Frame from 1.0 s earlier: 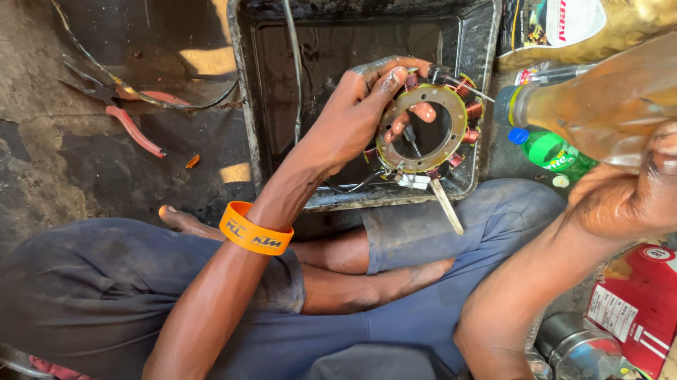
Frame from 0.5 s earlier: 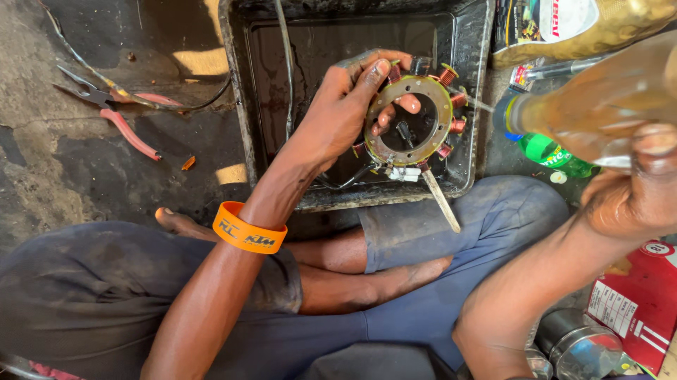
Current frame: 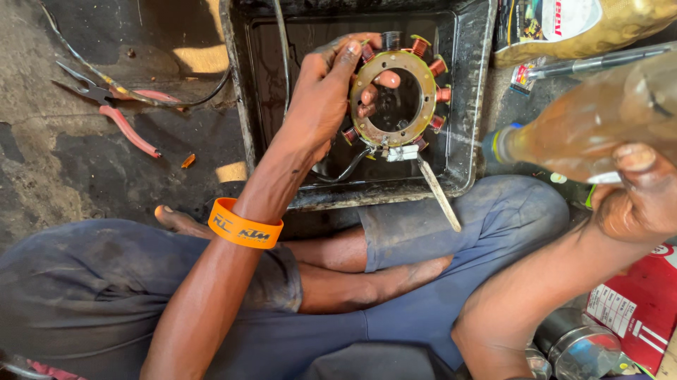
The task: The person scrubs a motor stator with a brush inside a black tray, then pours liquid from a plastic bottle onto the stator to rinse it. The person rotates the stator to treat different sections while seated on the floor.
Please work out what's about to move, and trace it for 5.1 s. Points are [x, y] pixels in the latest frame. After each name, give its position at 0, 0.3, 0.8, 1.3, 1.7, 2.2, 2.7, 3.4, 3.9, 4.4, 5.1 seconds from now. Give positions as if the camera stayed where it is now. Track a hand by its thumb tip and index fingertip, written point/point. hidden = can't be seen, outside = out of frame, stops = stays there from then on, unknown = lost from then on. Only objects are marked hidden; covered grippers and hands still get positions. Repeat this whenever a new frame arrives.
ring-shaped motor stator with copper coils and cable: [394, 98] [387, 93] [384, 92] [392, 119] [412, 115] [452, 99] [442, 131] [444, 102] [437, 110] [423, 118] [446, 113]
large clear plastic bottle with blue cap: [608, 121] [603, 135] [606, 130] outside outside outside outside outside outside outside outside
left hand: [358, 44]/[383, 49] [344, 42]/[368, 49] [335, 47]/[357, 51] [392, 80]/[400, 67] [420, 144]/[409, 79] [478, 126]/[468, 112] [432, 190]/[449, 170] [460, 165]/[453, 128] [459, 140]/[448, 135] [457, 128]/[450, 135] [461, 178]/[472, 141]
right hand: [642, 160]/[643, 147] [635, 160]/[647, 148] [632, 158]/[657, 148] [617, 142]/outside outside outside outside [674, 226]/outside [632, 221]/outside [570, 223]/outside [676, 141]/outside

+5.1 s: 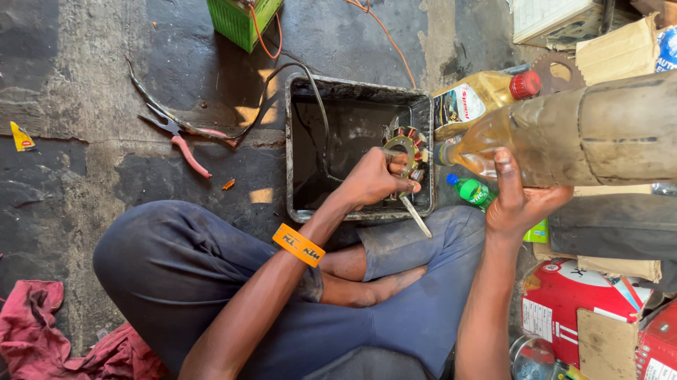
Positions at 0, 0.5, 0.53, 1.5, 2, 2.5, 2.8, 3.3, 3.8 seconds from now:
ring-shaped motor stator with copper coils and cable: [403, 154] [409, 157] [410, 157] [416, 160] stops
large clear plastic bottle with blue cap: [582, 133] [584, 118] [585, 118] [586, 98] [579, 93] [572, 87] [571, 81] [568, 75] [558, 78]
left hand: [416, 191]/[418, 171] [416, 199]/[421, 173] [416, 199]/[419, 174] [406, 199]/[403, 195] [402, 198]/[412, 189] [403, 198]/[422, 182] [406, 197]/[422, 182] [410, 196]/[422, 186] [406, 194]/[427, 177]
right hand: [505, 154]/[554, 146] [512, 139]/[560, 127] [514, 138]/[562, 126] [530, 119]/[571, 106] [532, 112]/[569, 101] [527, 106]/[563, 91] [524, 105]/[563, 89] [519, 101]/[561, 88] [514, 102]/[537, 83]

